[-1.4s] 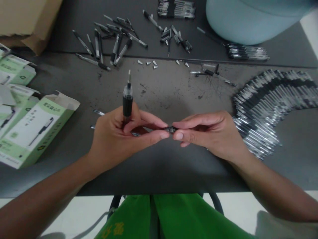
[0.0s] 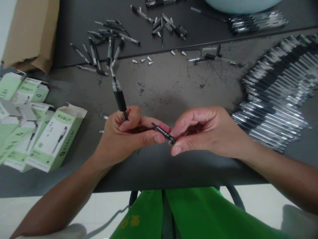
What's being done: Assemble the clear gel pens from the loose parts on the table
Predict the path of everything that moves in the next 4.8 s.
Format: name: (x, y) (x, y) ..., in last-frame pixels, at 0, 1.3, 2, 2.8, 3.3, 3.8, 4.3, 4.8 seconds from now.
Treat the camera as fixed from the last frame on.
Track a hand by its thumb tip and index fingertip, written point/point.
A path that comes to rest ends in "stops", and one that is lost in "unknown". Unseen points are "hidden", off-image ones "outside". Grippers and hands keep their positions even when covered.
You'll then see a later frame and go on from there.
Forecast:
clear gel pen with black grip: (121, 101) (134, 108) (126, 99) (125, 102) (132, 106) (137, 119) (126, 121) (130, 113)
clear pen cap with black clip: (164, 134) (169, 147) (165, 133) (165, 135) (168, 135) (172, 134) stops
left hand: (167, 138)/(126, 137) (170, 150)/(132, 138) (165, 136)/(129, 130) (166, 135)/(130, 135) (167, 132)/(133, 137) (178, 139)/(141, 147) (176, 139)/(138, 148) (175, 139)/(137, 144)
right hand: (174, 160)/(172, 137) (169, 168)/(157, 139) (171, 151)/(155, 122) (179, 149)/(171, 146) (173, 151)/(173, 142) (175, 138)/(174, 140) (171, 140)/(175, 138) (174, 144)/(171, 137)

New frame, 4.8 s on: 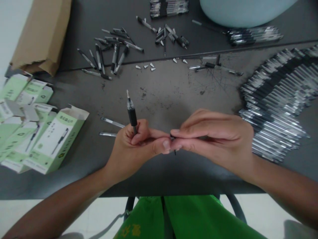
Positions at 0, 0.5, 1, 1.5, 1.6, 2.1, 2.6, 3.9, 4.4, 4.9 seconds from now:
clear gel pen with black grip: (133, 118) (131, 117) (132, 118) (134, 114) (136, 114) (129, 112) (125, 112) (132, 114) (134, 113) (136, 117)
clear pen cap with black clip: (173, 141) (170, 139) (172, 144) (171, 149) (171, 150) (168, 144) (165, 149) (169, 155) (164, 163) (169, 156)
left hand: (176, 145)/(138, 149) (173, 142)/(135, 147) (174, 149)/(136, 148) (177, 154)/(137, 144) (176, 155)/(138, 143) (169, 142)/(133, 141) (167, 143)/(130, 142) (174, 164)/(133, 147) (175, 158)/(133, 144) (173, 165)/(133, 147)
right hand: (174, 150)/(172, 143) (174, 147)/(166, 133) (177, 154)/(167, 141) (177, 155)/(175, 151) (178, 156)/(174, 153) (168, 159)/(163, 131) (168, 154)/(160, 133) (176, 159)/(168, 160) (175, 157)/(170, 158) (171, 166)/(165, 148)

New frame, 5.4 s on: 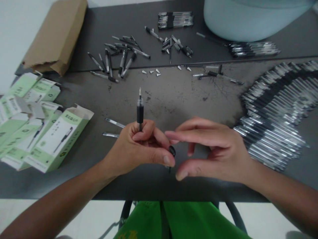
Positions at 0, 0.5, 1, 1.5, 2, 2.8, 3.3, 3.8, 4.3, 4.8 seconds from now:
clear gel pen with black grip: (140, 115) (158, 144) (172, 148) (173, 150) (173, 149) (177, 146) (176, 146) (173, 146) (141, 126) (155, 128)
clear pen cap with black clip: (171, 155) (212, 114) (201, 126) (201, 127) (207, 124) (195, 133) (206, 123) (209, 115) (179, 146) (178, 140)
left hand: (174, 163)/(136, 146) (177, 173)/(150, 165) (168, 152)/(160, 173) (169, 155)/(161, 174) (171, 153)/(161, 172) (173, 155)/(171, 161) (174, 156)/(170, 162) (171, 157)/(167, 166) (170, 156)/(154, 154) (176, 146)/(174, 140)
right hand: (175, 178)/(166, 139) (213, 113)/(204, 104) (200, 130)/(200, 111) (200, 132)/(203, 113) (204, 128)/(208, 109) (197, 135)/(196, 121) (210, 119)/(207, 106) (215, 110)/(212, 97) (184, 149)/(177, 138) (197, 127)/(192, 107)

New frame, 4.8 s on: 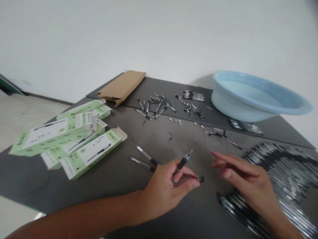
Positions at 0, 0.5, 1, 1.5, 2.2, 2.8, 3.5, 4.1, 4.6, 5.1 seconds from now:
clear gel pen with black grip: (181, 164) (186, 169) (187, 169) (189, 177) (195, 194) (196, 196) (197, 199) (192, 193) (192, 195) (191, 188)
clear pen cap with black clip: (200, 179) (200, 179) (200, 179) (208, 197) (213, 219) (212, 221) (213, 224) (216, 220) (218, 222) (217, 216)
silver cone pen tip: (180, 123) (180, 123) (178, 126) (216, 173) (226, 185) (229, 188) (222, 192) (207, 184) (203, 187) (199, 179)
left hand: (199, 184)/(196, 180) (199, 186)/(196, 182) (200, 187)/(196, 181) (204, 200)/(201, 195) (208, 220)/(205, 223) (208, 222)/(206, 224) (211, 226)/(206, 225) (213, 222)/(211, 222) (216, 225)/(210, 226) (216, 218)/(212, 221)
right hand: (216, 172)/(213, 155) (182, 126)/(182, 124) (181, 124)/(180, 125) (215, 182)/(213, 171) (227, 193)/(222, 175) (230, 194)/(220, 173) (225, 199)/(211, 176) (216, 194)/(207, 183) (215, 214)/(203, 178) (217, 195)/(196, 167)

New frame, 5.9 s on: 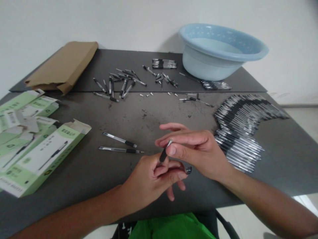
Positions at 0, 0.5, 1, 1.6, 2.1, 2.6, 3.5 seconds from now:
clear gel pen with black grip: (163, 155) (138, 139) (157, 147) (168, 158) (168, 155) (168, 154) (166, 150)
clear pen cap with black clip: (188, 171) (170, 144) (184, 125) (183, 136) (176, 144) (175, 143) (173, 139)
silver cone pen tip: (169, 143) (134, 124) (161, 134) (177, 142) hidden hidden hidden
left hand: (187, 174)/(186, 177) (172, 145)/(145, 160) (162, 150)/(163, 177) (166, 164)/(161, 192) (169, 161)/(161, 185) (165, 161)/(159, 184) (159, 157)/(167, 177)
right hand: (164, 155)/(161, 146) (173, 156)/(164, 139) (185, 125)/(183, 119) (180, 135)/(190, 128) (174, 143)/(185, 137) (177, 140)/(184, 142) (163, 161)/(157, 156)

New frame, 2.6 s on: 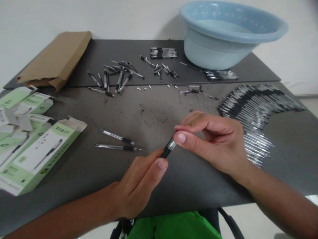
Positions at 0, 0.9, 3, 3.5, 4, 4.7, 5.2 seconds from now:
clear gel pen with black grip: (165, 153) (162, 150) (157, 56) hidden hidden hidden hidden
clear pen cap with black clip: (171, 143) (170, 137) (152, 58) hidden hidden hidden hidden
empty clear pen barrel with black grip: (147, 61) (147, 61) (147, 61) (144, 61) (134, 46) (143, 131) (138, 131)
left hand: (161, 161)/(156, 185) (155, 157)/(164, 177) unknown
right hand: (173, 139)/(182, 142) (158, 162)/(151, 158) (158, 57)/(160, 54) (149, 63)/(151, 60) (139, 56)/(143, 59) (152, 142)/(155, 138) (160, 79)/(166, 79)

